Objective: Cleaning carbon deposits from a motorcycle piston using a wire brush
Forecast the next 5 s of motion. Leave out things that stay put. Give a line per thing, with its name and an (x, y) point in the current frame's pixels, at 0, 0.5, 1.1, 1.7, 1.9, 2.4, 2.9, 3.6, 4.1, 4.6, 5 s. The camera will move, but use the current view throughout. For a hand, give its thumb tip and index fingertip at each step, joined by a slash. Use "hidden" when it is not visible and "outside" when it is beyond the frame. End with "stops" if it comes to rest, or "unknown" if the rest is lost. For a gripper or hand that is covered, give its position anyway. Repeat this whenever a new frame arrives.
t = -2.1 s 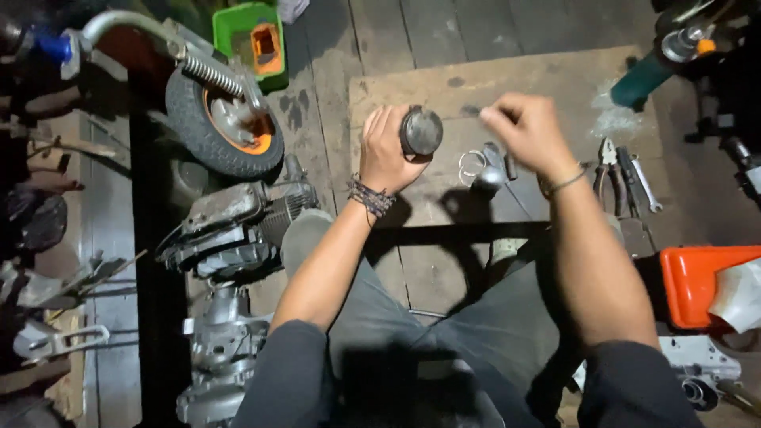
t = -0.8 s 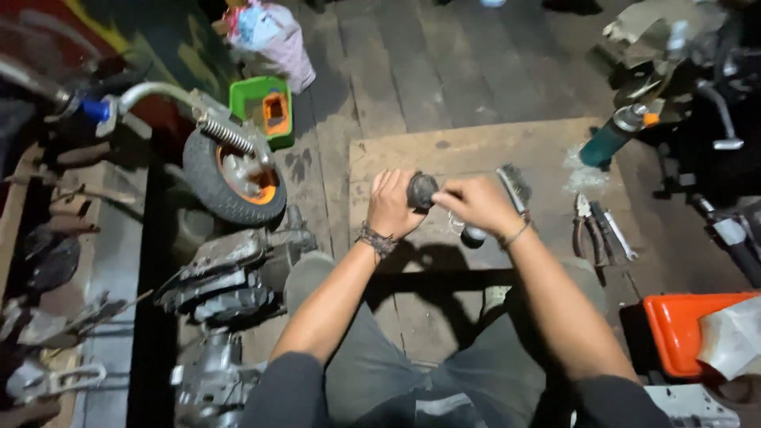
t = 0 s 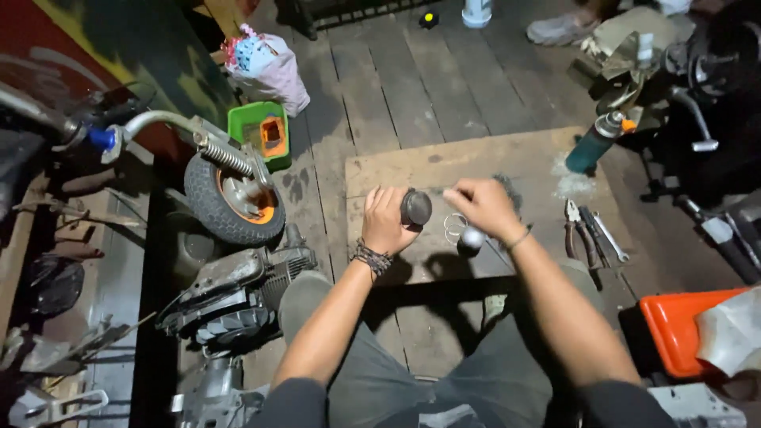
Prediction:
carbon-coated piston: (416, 208) (395, 217) (400, 218) (416, 213) (417, 212) (415, 214) (413, 215) (411, 210) (311, 153) (218, 164) (334, 204)
small thin metal scraper: (442, 191) (429, 204) (429, 192) (441, 182) (429, 212) (438, 192) (435, 192) (444, 173) (414, 170) (380, 166) (348, 163)
left hand: (419, 219)/(409, 193) (398, 231)/(389, 200) (402, 228)/(393, 202) (417, 223)/(412, 194) (416, 225)/(413, 194) (418, 227)/(411, 198) (415, 228)/(408, 198) (420, 227)/(408, 195) (329, 162)/(294, 133) (240, 166)/(198, 149) (349, 212)/(322, 187)
right hand: (445, 194)/(450, 199) (435, 205)/(443, 209) (432, 194)/(442, 196) (447, 186)/(456, 188) (431, 213)/(437, 216) (442, 194)/(448, 199) (437, 192)/(447, 199) (447, 176)/(457, 184) (313, 130)/(342, 131) (222, 173)/(248, 167) (350, 162)/(374, 164)

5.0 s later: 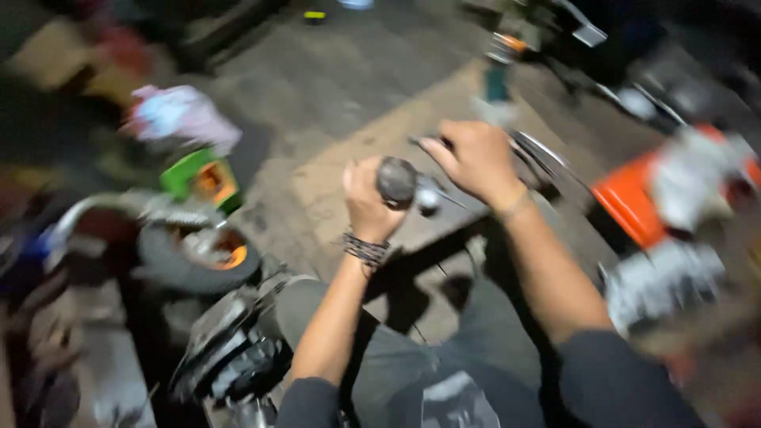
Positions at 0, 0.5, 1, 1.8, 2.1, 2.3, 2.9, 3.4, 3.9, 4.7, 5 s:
carbon-coated piston: (396, 181) (434, 201) (443, 189) (462, 195) (463, 197) (471, 191) (455, 185) (465, 199) (461, 197) stops
small thin metal scraper: (421, 141) (452, 149) (480, 157) (479, 176) (478, 187) (502, 165) (482, 181) (479, 186) (483, 190) (501, 175) (497, 177)
left hand: (408, 192)/(388, 161) (435, 212)/(427, 185) (450, 205)/(439, 171) (464, 210)/(457, 178) (465, 209)/(461, 176) (475, 204)/(466, 170) (470, 205)/(452, 167) (464, 212)/(462, 185) (462, 209)/(456, 183) (463, 215)/(459, 185) (457, 209)/(454, 182)
right hand: (424, 142)/(447, 148) (444, 180)/(453, 182) (483, 162)/(496, 173) (481, 179)/(488, 189) (476, 189)/(482, 197) (507, 168)/(509, 180) (488, 182)/(491, 195) (484, 187)/(486, 196) (486, 191)/(487, 198) (503, 178)/(517, 186) (499, 178)/(514, 187)

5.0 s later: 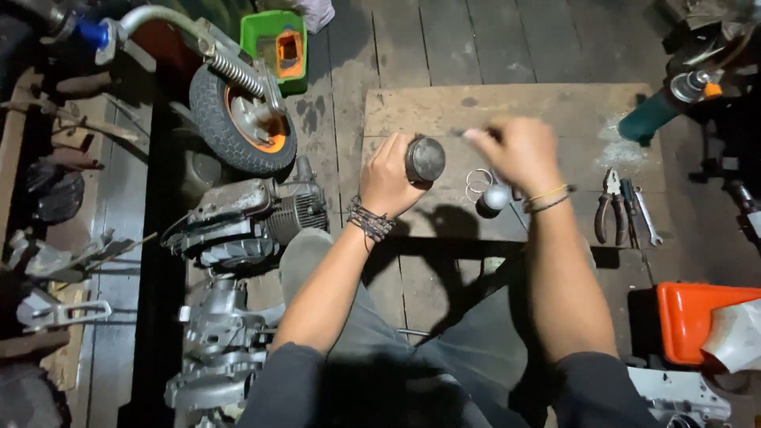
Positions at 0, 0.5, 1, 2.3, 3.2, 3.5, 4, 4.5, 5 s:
small thin metal scraper: (464, 133) (444, 163) (461, 125) (456, 144) (469, 131) (464, 127) (447, 160) (472, 127) (447, 152)
left hand: (425, 172)/(417, 144) (429, 168)/(419, 140) (435, 173)/(423, 141) (434, 176)/(423, 146) stops
right hand: (466, 134)/(483, 142) (448, 166)/(455, 170) (464, 127)/(474, 141) (461, 147)/(467, 156) (472, 138)/(477, 142) (472, 131)/(482, 142) (447, 164)/(454, 169) (477, 134)/(487, 135) (450, 155)/(462, 160)

